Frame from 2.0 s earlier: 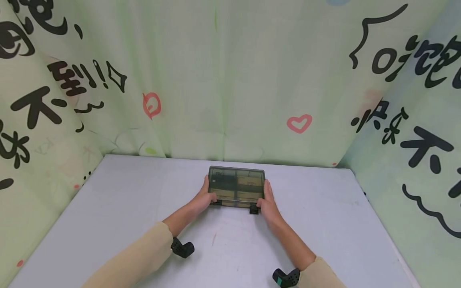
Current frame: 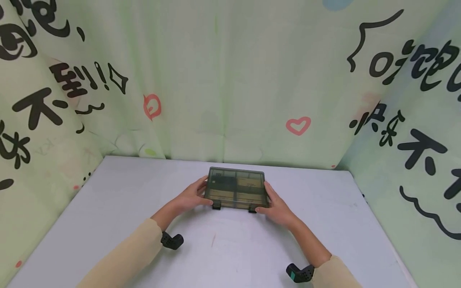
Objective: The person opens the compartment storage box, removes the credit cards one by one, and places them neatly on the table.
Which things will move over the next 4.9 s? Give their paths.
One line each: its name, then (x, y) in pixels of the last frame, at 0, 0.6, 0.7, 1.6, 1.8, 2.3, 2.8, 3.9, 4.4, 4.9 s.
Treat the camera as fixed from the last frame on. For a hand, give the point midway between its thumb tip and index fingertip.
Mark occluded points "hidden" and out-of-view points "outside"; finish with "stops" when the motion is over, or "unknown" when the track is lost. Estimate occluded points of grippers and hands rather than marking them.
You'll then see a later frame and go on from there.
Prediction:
right hand: (266, 193) (268, 192) (269, 191) (273, 162) (270, 161) (266, 170) (260, 179) (259, 180) (261, 183) (266, 177)

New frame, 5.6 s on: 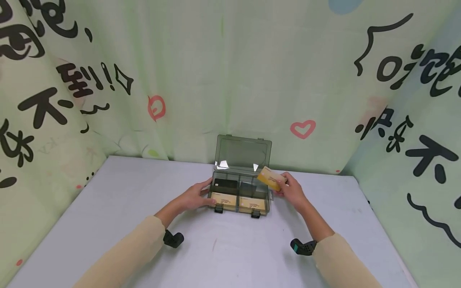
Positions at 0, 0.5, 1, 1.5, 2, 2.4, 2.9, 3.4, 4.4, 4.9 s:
gold credit card: (271, 179) (281, 183) (283, 192) stops
right hand: (282, 178) (293, 181) (294, 188) (288, 187) (286, 187) (286, 190) (283, 184) (275, 188) (264, 197) (262, 199)

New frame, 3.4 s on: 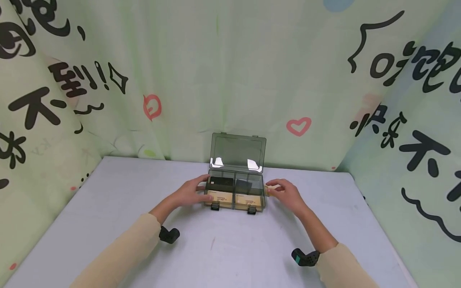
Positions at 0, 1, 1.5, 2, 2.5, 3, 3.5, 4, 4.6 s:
gold credit card: (248, 200) (248, 200) (247, 200) (248, 199) (250, 198) (261, 183) (269, 184) (278, 187) (285, 193)
right hand: (272, 186) (262, 195) (260, 198) (260, 196) (264, 196) (275, 184) (283, 184) (292, 185) (299, 190)

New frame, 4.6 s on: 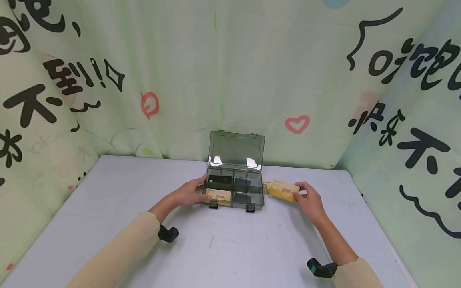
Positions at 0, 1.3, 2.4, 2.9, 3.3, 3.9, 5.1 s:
gold credit card: (284, 191) (277, 203) stops
right hand: (298, 188) (287, 197) (283, 199) (284, 196) (282, 187) (271, 183) (253, 178)

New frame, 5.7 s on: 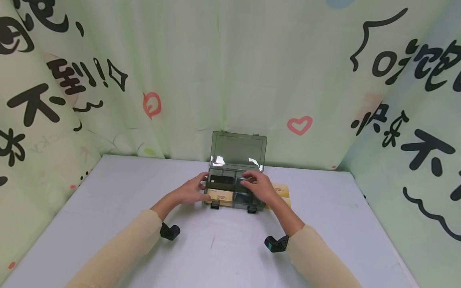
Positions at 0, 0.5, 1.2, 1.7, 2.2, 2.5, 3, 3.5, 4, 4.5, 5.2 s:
black credit card: (222, 182) (222, 182) (222, 182) (222, 181) (222, 180) (222, 179) (223, 179) (224, 176) (228, 172) (235, 172) (246, 173)
right hand: (248, 178) (241, 177) (236, 178) (234, 177) (234, 178) (235, 176) (237, 178) (238, 174) (242, 170) (250, 169) (261, 171)

